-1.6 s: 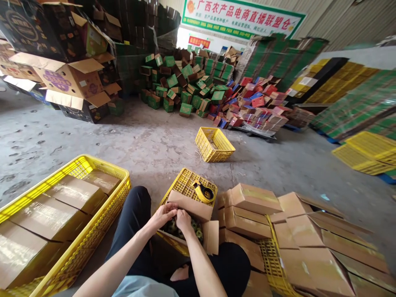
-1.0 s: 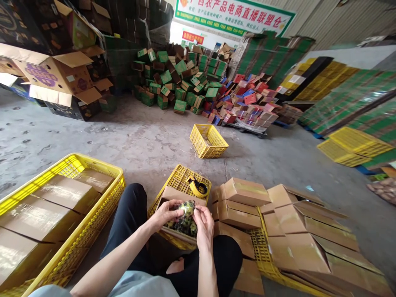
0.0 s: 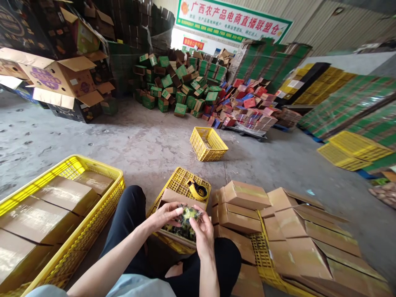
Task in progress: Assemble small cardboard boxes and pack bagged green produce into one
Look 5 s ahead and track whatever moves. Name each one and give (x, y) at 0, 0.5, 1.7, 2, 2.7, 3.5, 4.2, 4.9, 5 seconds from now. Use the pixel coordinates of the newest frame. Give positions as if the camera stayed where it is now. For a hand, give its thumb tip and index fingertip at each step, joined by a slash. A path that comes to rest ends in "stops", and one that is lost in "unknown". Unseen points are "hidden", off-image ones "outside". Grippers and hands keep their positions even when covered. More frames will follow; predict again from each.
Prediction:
left hand: (183, 209)/(187, 204) (183, 211)/(184, 206) (185, 212)/(185, 199) (186, 213)/(183, 205) (184, 209)/(185, 205) (184, 206)/(182, 208) (181, 206)/(181, 198) (182, 215)/(182, 206) (183, 218)/(183, 207)
right hand: (191, 216)/(195, 206) (198, 213)/(196, 206) (189, 217)/(197, 204) (188, 219)/(195, 204) (195, 215)/(197, 206) (195, 217)/(198, 210) (193, 219)/(198, 206) (190, 219)/(193, 217) (189, 219)/(192, 215)

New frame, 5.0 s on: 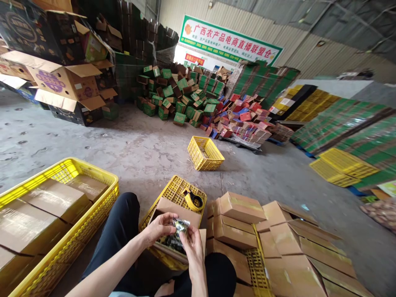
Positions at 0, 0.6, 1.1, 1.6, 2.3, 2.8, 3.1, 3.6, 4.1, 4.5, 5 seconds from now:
left hand: (176, 229)/(178, 217) (180, 233)/(183, 221) (176, 214)/(180, 221) (177, 217)/(179, 216) (175, 217)/(173, 214) (169, 222)/(168, 217) (160, 214)/(163, 213) (172, 216)/(173, 208) (177, 217)/(177, 217) (178, 213)/(177, 209) (178, 216)/(178, 218)
right hand: (183, 230)/(186, 226) (184, 224)/(185, 220) (191, 223)/(189, 218) (192, 225)/(192, 226) (194, 234)/(195, 235) (189, 230)/(190, 232) (188, 225)/(188, 228) (191, 225)/(190, 224) (194, 225)/(192, 222) (187, 231)/(189, 220) (195, 228)/(191, 227)

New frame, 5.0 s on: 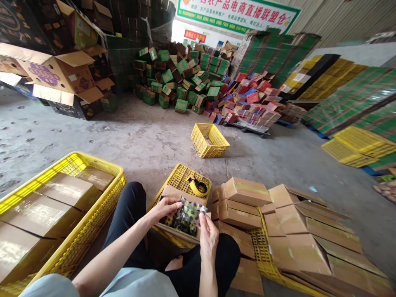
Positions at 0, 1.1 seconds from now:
left hand: (183, 203)/(184, 205) (183, 198)/(181, 194)

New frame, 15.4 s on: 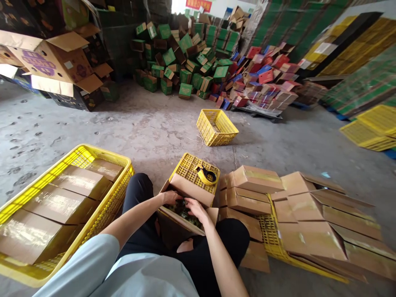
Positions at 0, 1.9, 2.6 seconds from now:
left hand: (180, 204)/(183, 202) (189, 204)/(188, 201) (181, 216)/(184, 215)
right hand: (188, 204)/(184, 198) (187, 214)/(179, 212) (195, 213)/(192, 213)

